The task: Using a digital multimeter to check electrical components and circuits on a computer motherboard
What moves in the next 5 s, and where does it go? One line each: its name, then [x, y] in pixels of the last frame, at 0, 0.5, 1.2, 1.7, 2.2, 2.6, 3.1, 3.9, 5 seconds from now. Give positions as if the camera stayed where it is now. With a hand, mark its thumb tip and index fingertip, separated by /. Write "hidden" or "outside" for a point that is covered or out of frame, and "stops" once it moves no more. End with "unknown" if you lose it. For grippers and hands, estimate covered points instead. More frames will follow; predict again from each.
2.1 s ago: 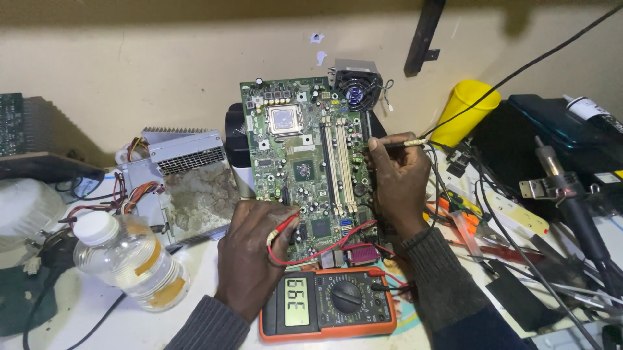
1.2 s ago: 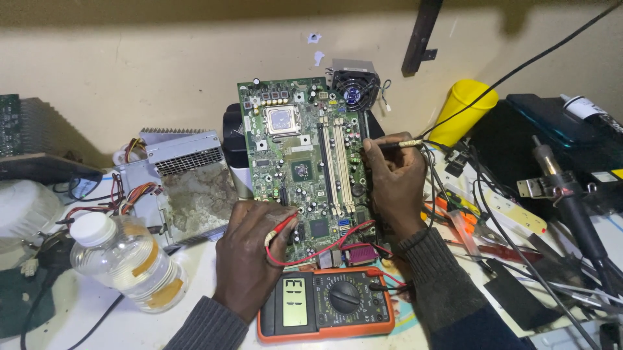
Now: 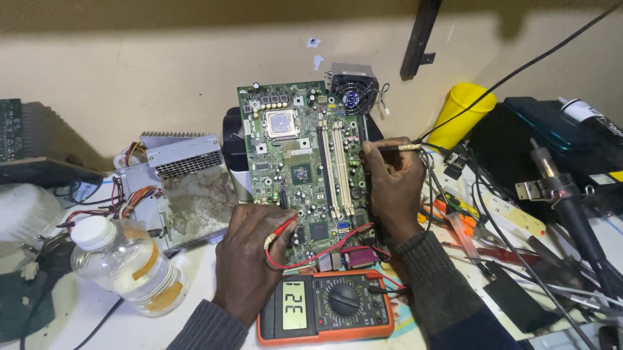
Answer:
black multimeter probe: [396, 148] [396, 148] [395, 149] [383, 153] [357, 164] [358, 168] [359, 186] [355, 179] [359, 177]
right hand: [367, 145]/[372, 148] [366, 146]/[371, 147] [366, 147]/[371, 148] [362, 149]/[362, 153] [344, 158]/[348, 157] [347, 158]/[347, 157] [347, 164]/[355, 173] [350, 161]/[356, 172] [350, 158]/[362, 170]

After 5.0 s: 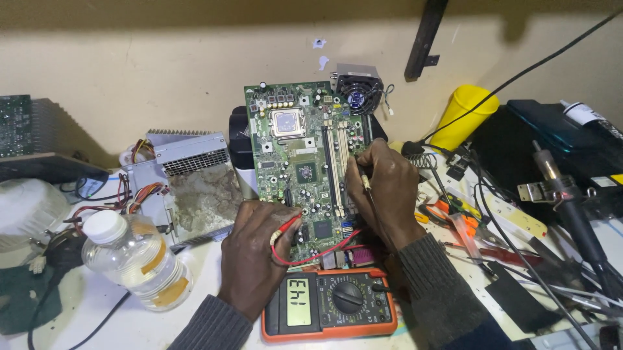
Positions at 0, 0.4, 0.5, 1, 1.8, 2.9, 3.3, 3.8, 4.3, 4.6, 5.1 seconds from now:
black multimeter probe: [363, 176] [400, 159] [401, 160] stops
right hand: [354, 157]/[366, 169] [373, 155]/[388, 154] [371, 156]/[386, 158] stops

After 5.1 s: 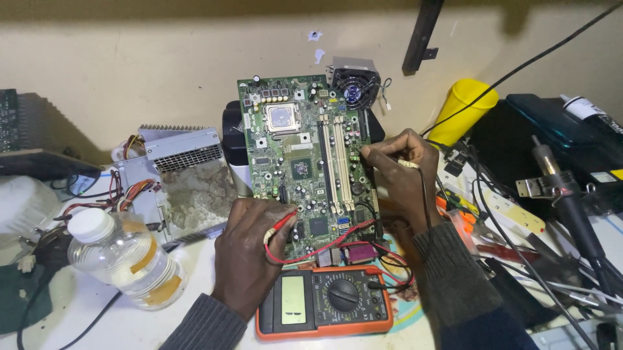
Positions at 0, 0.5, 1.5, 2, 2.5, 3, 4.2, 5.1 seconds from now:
black multimeter probe: [396, 159] [393, 160] [387, 161] [367, 170] [362, 172] [364, 170] [395, 157] [390, 160]
right hand: [366, 149]/[384, 154] [366, 150]/[382, 156] [362, 151]/[373, 153] [352, 155]/[363, 158] [353, 155]/[363, 165] [352, 153]/[363, 163] [364, 149]/[379, 151] [361, 150]/[374, 153]

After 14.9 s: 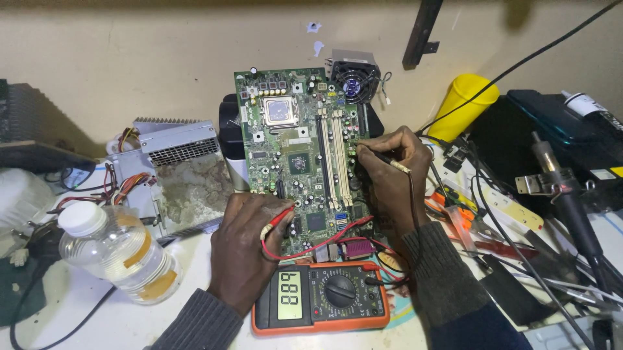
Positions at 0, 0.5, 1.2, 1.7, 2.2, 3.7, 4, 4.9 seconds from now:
black multimeter probe: [388, 160] [388, 161] [389, 160] [389, 160] [391, 160] [370, 168] [365, 169] [377, 164]
right hand: [362, 149]/[376, 153] [361, 147]/[376, 151] [361, 147]/[376, 151] [361, 148]/[376, 150] [361, 146]/[376, 151] [355, 152]/[363, 159] [353, 152]/[362, 160] [355, 148]/[365, 152]

